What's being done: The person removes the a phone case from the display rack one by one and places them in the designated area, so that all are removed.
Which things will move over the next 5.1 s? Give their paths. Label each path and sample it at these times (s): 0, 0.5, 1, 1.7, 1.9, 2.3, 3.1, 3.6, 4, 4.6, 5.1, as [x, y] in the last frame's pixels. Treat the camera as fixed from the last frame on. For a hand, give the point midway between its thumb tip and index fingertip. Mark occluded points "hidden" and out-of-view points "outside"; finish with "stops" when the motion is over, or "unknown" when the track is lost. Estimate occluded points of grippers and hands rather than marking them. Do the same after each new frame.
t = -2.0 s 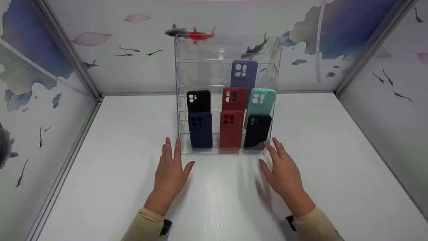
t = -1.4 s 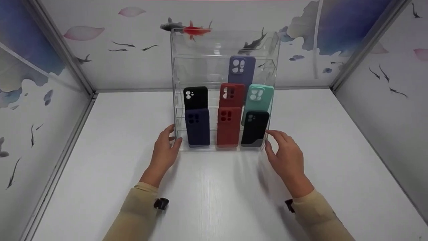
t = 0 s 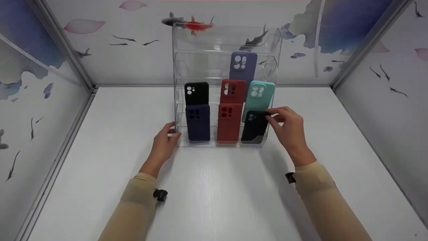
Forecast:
black phone case: [255, 127] [250, 124] [228, 136] [198, 166] [196, 169] [193, 171] [192, 182] stops
right hand: [270, 115] [263, 116] [243, 127] [213, 150] [210, 149] [205, 149] [203, 159] [204, 161] [205, 161] [217, 140] [239, 112]

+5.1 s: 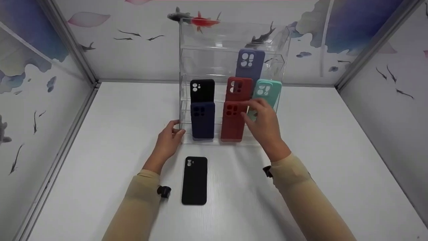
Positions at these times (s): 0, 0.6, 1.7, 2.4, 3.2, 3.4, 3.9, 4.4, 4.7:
red phone case: [233, 122] [233, 122] [235, 124] [234, 123] [229, 150] [227, 156] [223, 168] [223, 177] [221, 180]
right hand: [244, 110] [248, 106] [250, 112] [248, 112] [241, 131] [240, 135] [236, 147] [233, 154] [231, 158]

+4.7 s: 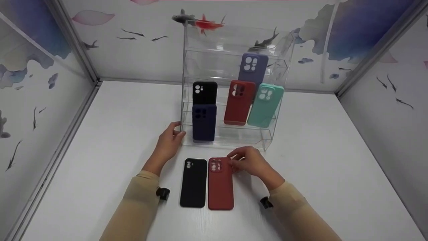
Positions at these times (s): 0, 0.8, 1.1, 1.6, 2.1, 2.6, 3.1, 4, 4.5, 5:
navy blue phone case: [204, 123] [204, 123] [204, 123] [204, 123] [204, 123] [204, 123] [206, 123] [203, 123] [209, 123] [219, 123]
right hand: [231, 161] [231, 163] [231, 163] [230, 149] [224, 130] [219, 111] [220, 112] [215, 112] [222, 113] [235, 112]

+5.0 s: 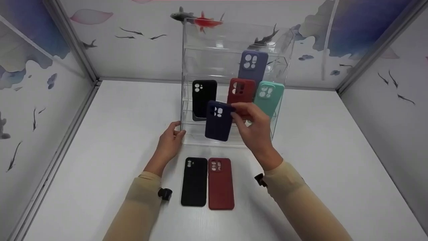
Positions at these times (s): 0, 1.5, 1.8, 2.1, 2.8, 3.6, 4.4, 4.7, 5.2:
navy blue phone case: [219, 121] [246, 180] [246, 183] stops
right hand: [235, 110] [257, 158] [256, 161] [255, 162] [254, 162] [279, 105] [282, 90] [284, 90] [290, 91]

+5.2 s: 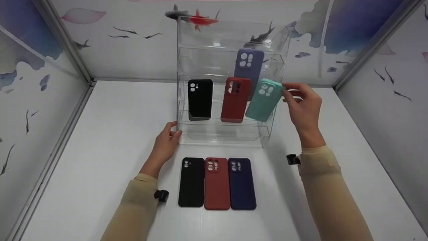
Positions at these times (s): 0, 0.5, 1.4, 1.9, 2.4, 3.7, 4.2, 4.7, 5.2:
mint green phone case: [265, 100] [271, 93] [265, 127] [268, 152] [267, 166] [265, 180] stops
right hand: [286, 89] [297, 85] [285, 112] [283, 132] [280, 143] [273, 157] [272, 159] [272, 159] [266, 141]

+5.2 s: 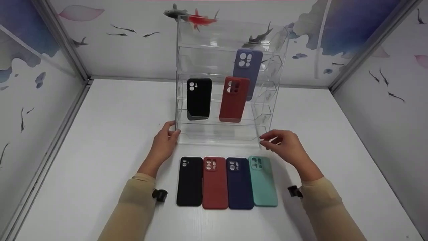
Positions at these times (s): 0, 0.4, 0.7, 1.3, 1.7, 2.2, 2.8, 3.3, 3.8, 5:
red phone case: [234, 99] [234, 99] [234, 99] [234, 99] [234, 99] [237, 100] [238, 100] [245, 96] [251, 109] [286, 155]
right hand: [264, 141] [257, 121] [253, 107] [251, 84] [250, 84] [255, 87] [257, 88] [267, 87] [273, 97] [301, 135]

